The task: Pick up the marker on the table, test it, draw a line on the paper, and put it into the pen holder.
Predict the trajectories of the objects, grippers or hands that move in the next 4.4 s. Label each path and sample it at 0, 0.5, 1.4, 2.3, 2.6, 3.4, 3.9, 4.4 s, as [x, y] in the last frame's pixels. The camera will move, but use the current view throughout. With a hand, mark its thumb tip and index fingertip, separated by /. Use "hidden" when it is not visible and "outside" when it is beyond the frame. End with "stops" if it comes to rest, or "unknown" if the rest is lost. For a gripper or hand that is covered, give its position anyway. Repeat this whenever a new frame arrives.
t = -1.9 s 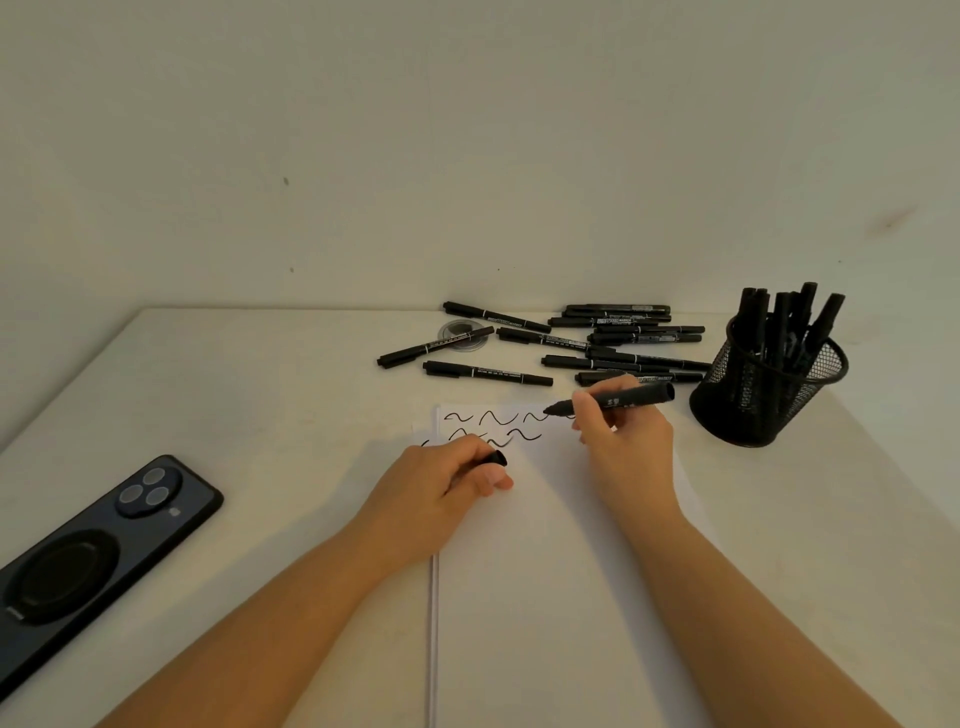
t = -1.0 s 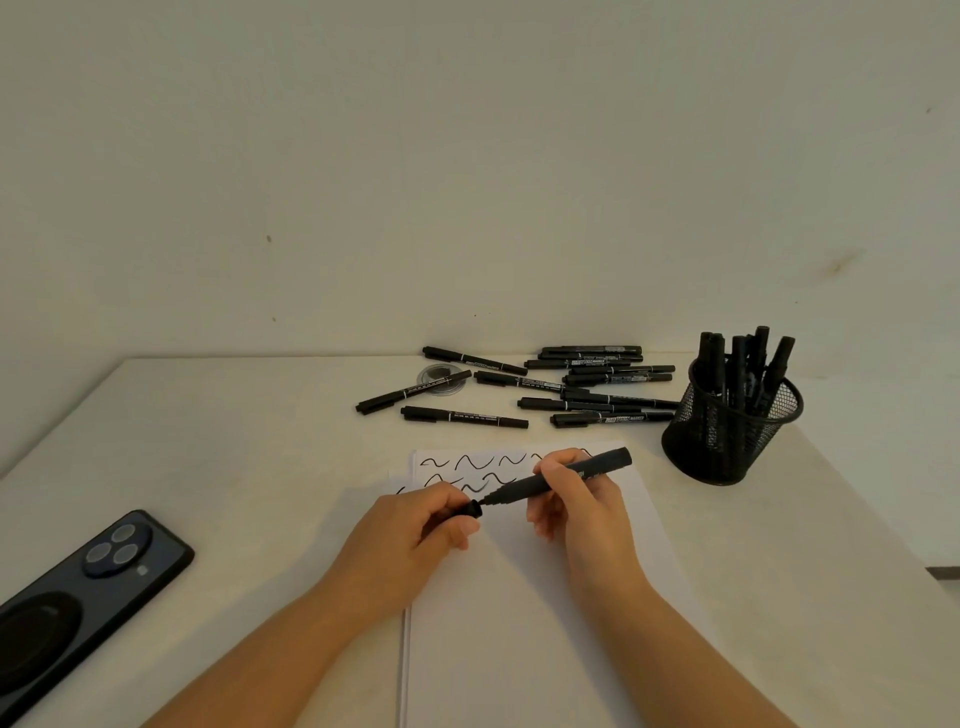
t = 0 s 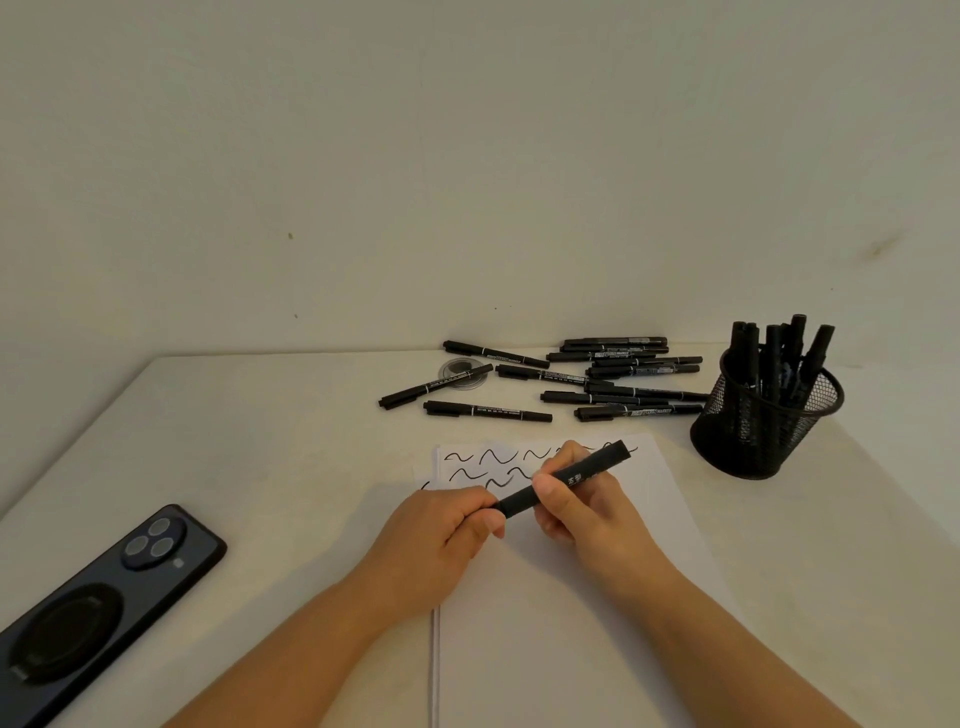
thick black marker: [552, 483] [608, 466] [896, 312] [807, 373] [804, 370] hidden hidden hidden
slim black twin-tip marker: [646, 393] [646, 393] [646, 393] [655, 390] [654, 382] [717, 424] [666, 453] [759, 423]
left hand: [498, 510]/[499, 542] [539, 467]/[546, 484] [635, 333]/[639, 338] [626, 387]/[624, 385] [624, 380]/[620, 379] [634, 443]/[652, 443] [580, 460]/[587, 503] [453, 456]/[462, 505]
right hand: [530, 476]/[542, 491] [627, 467]/[619, 456] [865, 308]/[877, 294] [796, 365]/[807, 323] [796, 360]/[801, 328] [675, 408]/[660, 404] [609, 433]/[588, 464] [710, 403]/[696, 436]

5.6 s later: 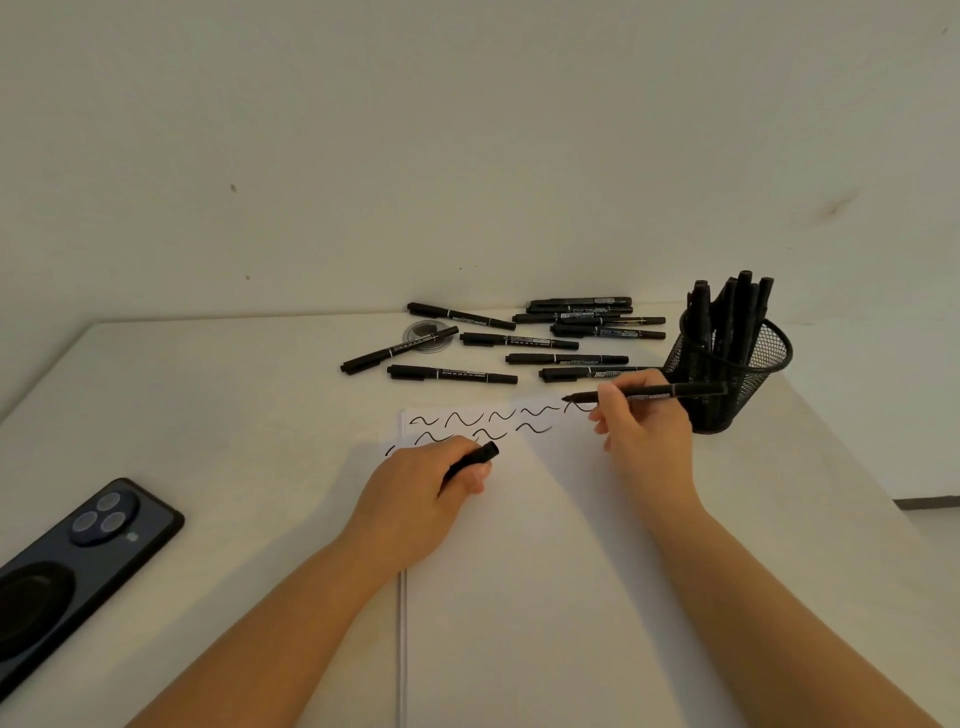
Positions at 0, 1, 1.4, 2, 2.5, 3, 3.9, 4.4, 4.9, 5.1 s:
slim black twin-tip marker: [645, 393] [549, 442] [554, 452] [546, 449] [547, 434] [785, 293] [772, 334] [772, 328] hidden hidden
thick black marker: [581, 300] [581, 300] [581, 300] [581, 300] [581, 300] [581, 300] [591, 303] [590, 298] [583, 316] [596, 363]
left hand: [480, 461]/[487, 467] [492, 467]/[495, 471] [496, 472]/[496, 496] [490, 462]/[498, 464] [532, 407]/[531, 420] [582, 273]/[570, 276] [567, 300]/[552, 300] [568, 298]/[557, 297] [552, 326]/[547, 338] [548, 385]/[557, 397]
right hand: [602, 385]/[603, 390] [511, 446]/[516, 452] [512, 463]/[523, 464] [513, 453]/[516, 453] [540, 445]/[533, 428] [771, 274]/[795, 262] [755, 331]/[777, 284] [751, 338]/[773, 287] [740, 361]/[766, 309] [619, 415]/[620, 402]

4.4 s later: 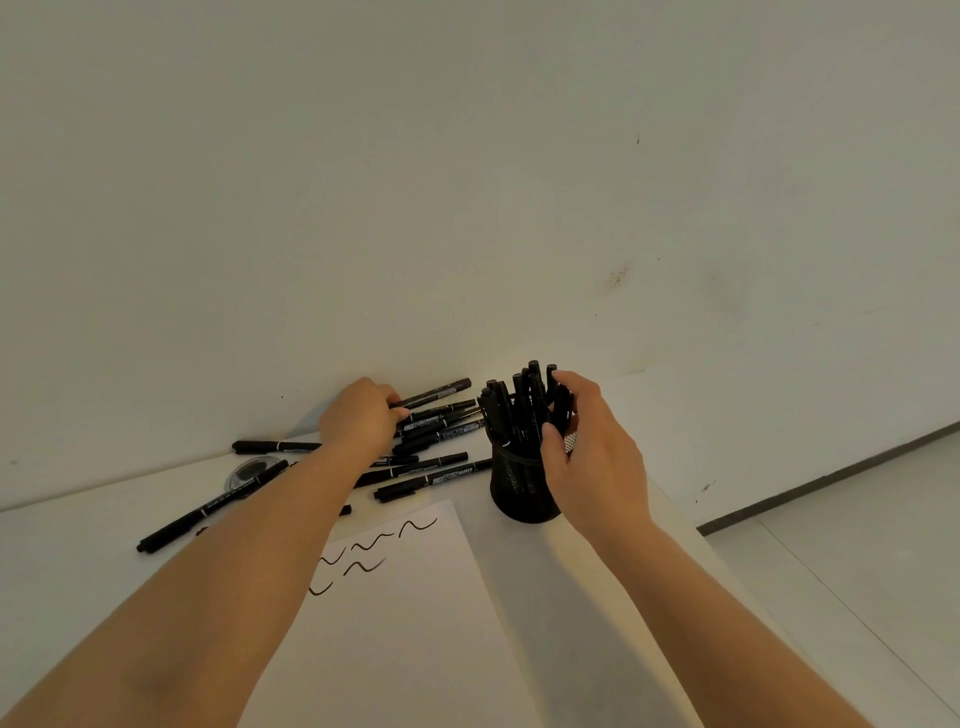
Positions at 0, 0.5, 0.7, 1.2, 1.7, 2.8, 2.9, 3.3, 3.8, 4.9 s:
thick black marker: [426, 396] [388, 434] [379, 498] [347, 648] [338, 674] [451, 520] [440, 503] [456, 511] [480, 503] [370, 610]
left hand: [404, 401]/[397, 399] [357, 454]/[360, 463] [337, 536]/[341, 551] [285, 720]/[291, 695] outside [301, 660]/[311, 682] [305, 662]/[310, 678] [306, 666]/[307, 691] [308, 666]/[310, 687] [316, 677]/[320, 687]
right hand: [547, 426]/[552, 375] [517, 467]/[524, 414] [415, 550]/[411, 537] [329, 631]/[300, 670] [321, 646]/[292, 710] [413, 527]/[406, 537] [404, 513]/[398, 523] [425, 524]/[418, 527] [453, 515]/[450, 530] [344, 608]/[332, 638]

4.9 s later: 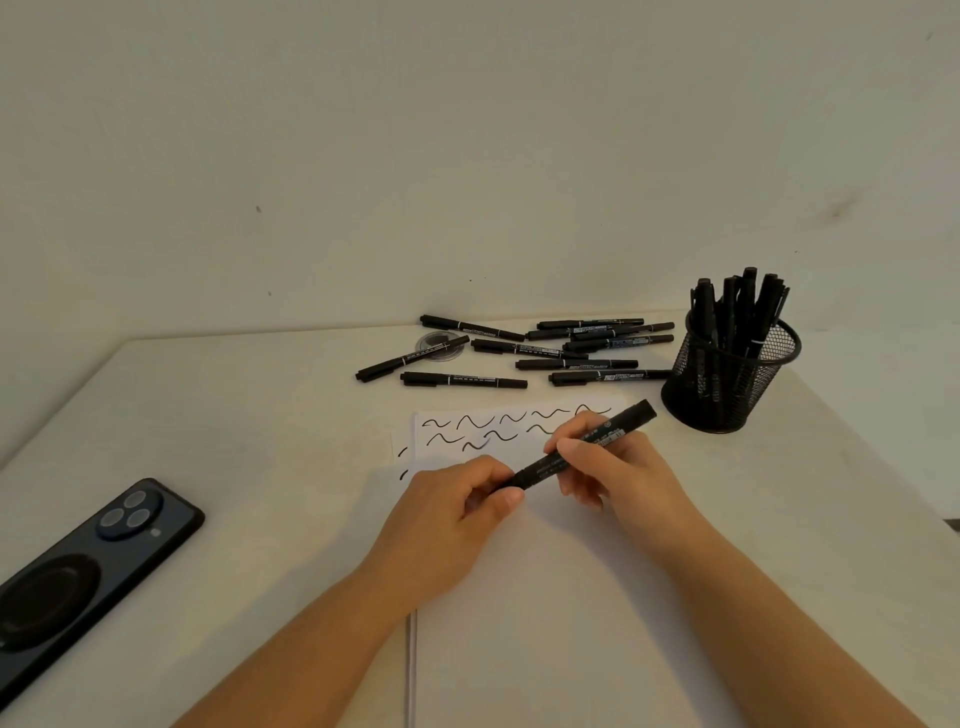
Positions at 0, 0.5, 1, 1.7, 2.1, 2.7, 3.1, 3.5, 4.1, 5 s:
thick black marker: [570, 450] [589, 467] [618, 488] [538, 452] [545, 451] [851, 234] [795, 291] [774, 305] hidden hidden
slim black twin-tip marker: [591, 323] [591, 323] [591, 323] [591, 323] [591, 323] [591, 323] [591, 323] [590, 319] [595, 306] [636, 425]
left hand: [520, 489]/[525, 497] [524, 482]/[523, 492] [537, 495]/[530, 517] [483, 457]/[498, 481] [523, 422]/[511, 454] [540, 319]/[538, 322] [558, 315]/[549, 312] [565, 321]/[553, 319] [555, 310]/[551, 303] [568, 453]/[567, 479]
right hand: [552, 440]/[546, 457] [571, 437]/[566, 475] [587, 459]/[585, 500] [593, 412]/[591, 448] [537, 461]/[538, 450] [841, 215]/[862, 199] [775, 283]/[802, 266] [748, 317]/[783, 250] [768, 320]/[773, 283] [594, 412]/[568, 452]

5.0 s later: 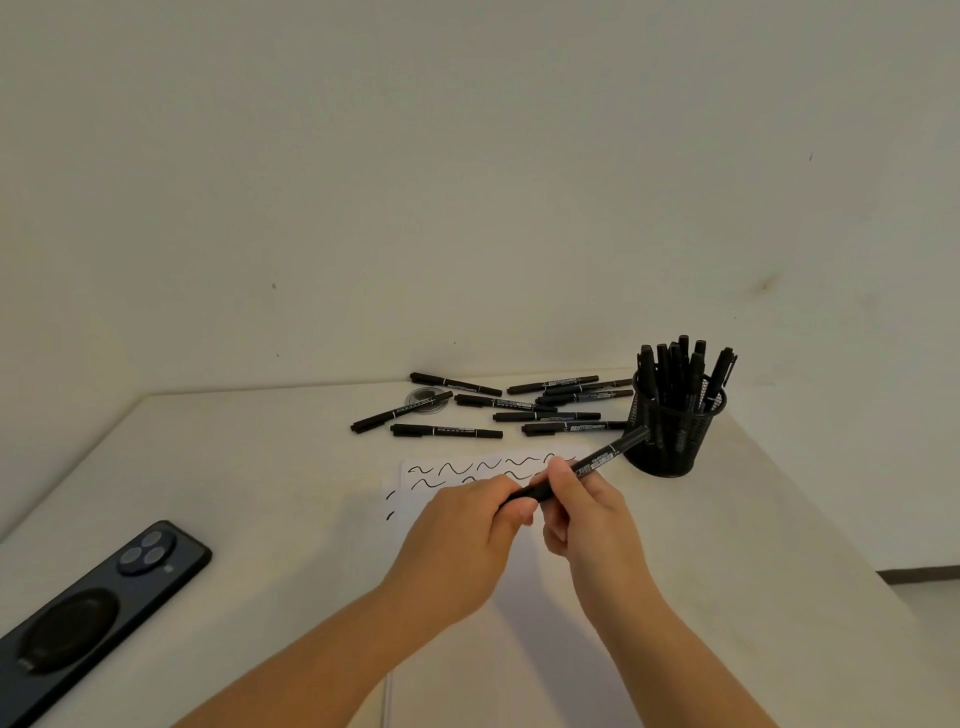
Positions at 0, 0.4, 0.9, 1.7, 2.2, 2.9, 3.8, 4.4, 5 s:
slim black twin-tip marker: [582, 467] [596, 478] [681, 455] [640, 451] [635, 457] [574, 488] [557, 501] [547, 477] [568, 457]
left hand: [528, 491]/[528, 514] [539, 496]/[548, 539] [499, 502]/[505, 530] [503, 502]/[515, 516] [509, 506]/[513, 514] [515, 515]/[516, 524] [511, 508]/[517, 528] [490, 488]/[508, 492] [565, 433]/[566, 442]
right hand: [551, 457]/[529, 490] [561, 465]/[544, 504] [640, 451]/[635, 460] [614, 455]/[610, 457] [599, 460]/[594, 459] [558, 486]/[547, 488] [526, 512]/[525, 507] [568, 466]/[567, 467] [540, 469]/[541, 449]

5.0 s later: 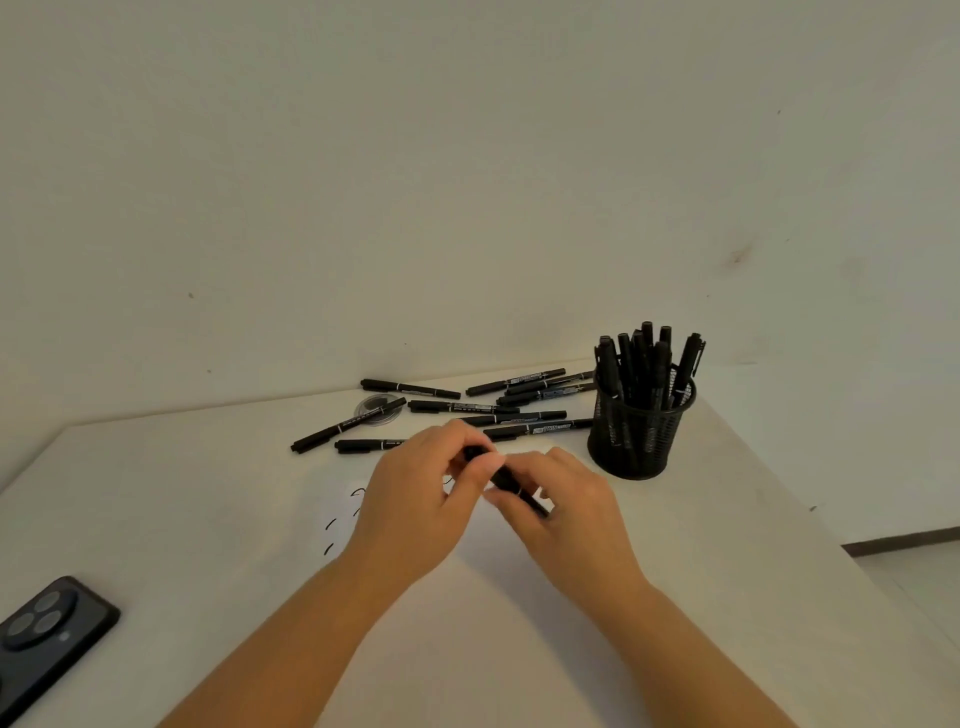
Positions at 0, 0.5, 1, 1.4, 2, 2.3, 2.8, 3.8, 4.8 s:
slim black twin-tip marker: [507, 480] [670, 354] [700, 368] [674, 374] hidden hidden hidden hidden hidden
slim black twin-tip marker: [538, 429] [538, 429] [538, 429] [535, 421] [481, 417] [462, 488] [411, 561] [404, 506] [408, 518]
left hand: [501, 454]/[505, 464] [506, 408]/[507, 402] [513, 425]/[514, 414] [508, 423]/[508, 407] [457, 465]/[460, 466] [432, 547]/[449, 563] [370, 592]/[381, 615] [336, 593]/[361, 570] [338, 595]/[331, 607]
right hand: [482, 492]/[484, 469] [641, 335]/[684, 272] [685, 348]/[718, 306] [647, 374]/[653, 353] [541, 424]/[533, 431] [436, 489]/[414, 512] [392, 533]/[369, 587] [378, 511]/[368, 517] [399, 501]/[365, 534]

